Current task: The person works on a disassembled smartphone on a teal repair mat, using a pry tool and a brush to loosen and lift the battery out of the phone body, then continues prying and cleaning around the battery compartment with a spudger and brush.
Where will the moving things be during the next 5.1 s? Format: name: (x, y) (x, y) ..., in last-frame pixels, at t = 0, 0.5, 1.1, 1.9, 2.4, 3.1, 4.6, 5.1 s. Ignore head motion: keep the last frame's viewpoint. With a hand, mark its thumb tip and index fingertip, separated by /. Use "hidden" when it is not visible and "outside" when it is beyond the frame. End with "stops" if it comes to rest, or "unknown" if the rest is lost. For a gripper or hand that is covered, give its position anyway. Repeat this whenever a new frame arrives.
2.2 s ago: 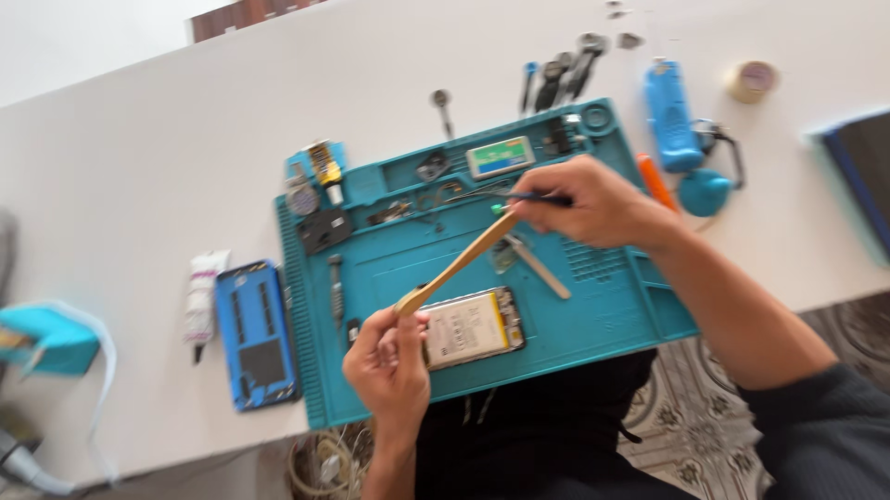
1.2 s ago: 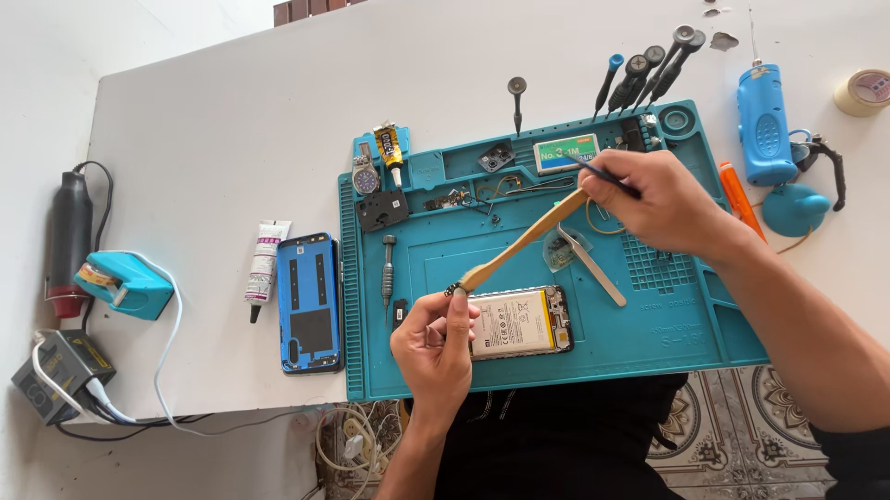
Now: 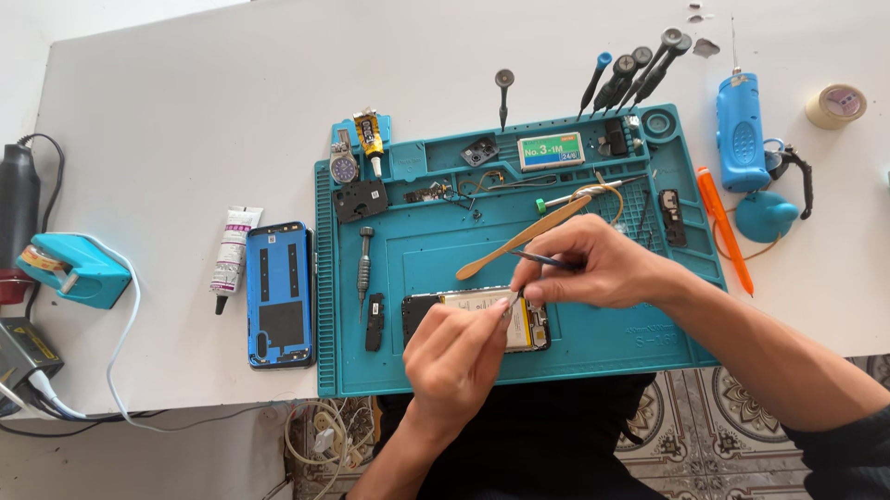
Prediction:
bamboo toothbrush: (524, 236) (524, 236) (524, 236) (524, 236) (524, 236) (524, 236) (526, 245) (527, 214)
blue-handled metal pry tool: (545, 260) (544, 260) (551, 268) (554, 270) (549, 268) (545, 270) (549, 203) (557, 193)
small black circuit board: (516, 296) (508, 292) (505, 289) (511, 292) (512, 294) (516, 297) (502, 307) (496, 302)
left hand: (504, 315)/(502, 299) (502, 304)/(499, 291) (500, 301)/(495, 272) (507, 302)/(505, 288) (508, 304)/(503, 291) (510, 304)/(508, 292) (522, 311)/(509, 287) (517, 306)/(502, 282)
right hand: (531, 301)/(521, 289) (526, 296)/(521, 286) (532, 301)/(516, 276) (532, 295)/(518, 283) (536, 297)/(525, 283) (540, 295)/(527, 289) (548, 220)/(556, 209) (544, 215)/(562, 204)

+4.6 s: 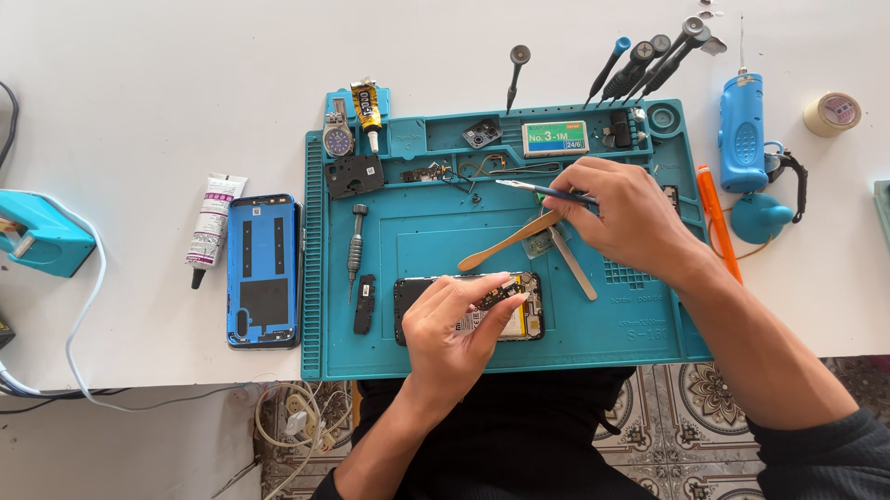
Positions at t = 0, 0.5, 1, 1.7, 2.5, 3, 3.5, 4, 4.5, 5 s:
bamboo toothbrush: (523, 233) (527, 202) (540, 254) (555, 232) (536, 238) (539, 249) (540, 265) stops
blue-handled metal pry tool: (548, 192) (558, 182) (558, 201) (582, 172) (562, 183) (559, 194) (554, 211) (557, 210) (563, 203) (560, 202)
small black circuit board: (498, 294) (491, 289) (497, 290) (493, 287) (472, 270) (484, 284) (481, 288) (483, 293) stops
left hand: (518, 299)/(507, 274) (513, 295)/(499, 269) (519, 294)/(504, 270) (514, 292)/(496, 265) (478, 300)/(469, 236) (502, 310)/(482, 250) (505, 311)/(477, 258) (505, 316)/(478, 264) stops
right hand: (546, 208)/(555, 198) (544, 203)/(562, 193) (541, 238)/(583, 221) (558, 210)/(596, 194) (540, 226)/(577, 209) (539, 232)/(575, 215) (540, 251)/(574, 230) (544, 255)/(575, 233) (546, 246)/(573, 231) (549, 247)/(576, 231)

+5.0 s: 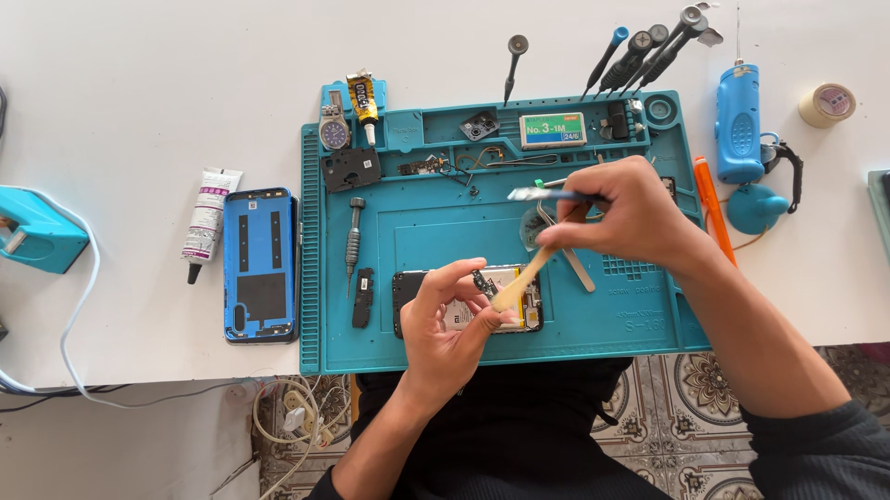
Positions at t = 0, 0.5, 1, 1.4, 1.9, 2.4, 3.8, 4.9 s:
bamboo toothbrush: (541, 258) (543, 256) (523, 184) (515, 207) stops
blue-handled metal pry tool: (558, 194) (552, 200) (555, 172) (552, 181) (549, 194) (539, 220) (483, 225) (480, 219)
small black circuit board: (485, 286) (501, 283) (541, 300) (558, 310) (458, 245) (440, 242) stops
left hand: (509, 309)/(479, 260) (519, 308)/(498, 259) (550, 319)/(547, 277) (566, 331)/(557, 284) (444, 253)/(448, 232) (472, 311)/(440, 253) (454, 338)/(402, 266) (457, 321)/(407, 265)
right hand: (546, 239)/(573, 223) (549, 244)/(575, 224) (557, 176)/(569, 179) (554, 187)/(561, 179) (548, 207)/(558, 194) (545, 232)/(539, 220) (501, 213)/(484, 214) (499, 195)/(486, 209)

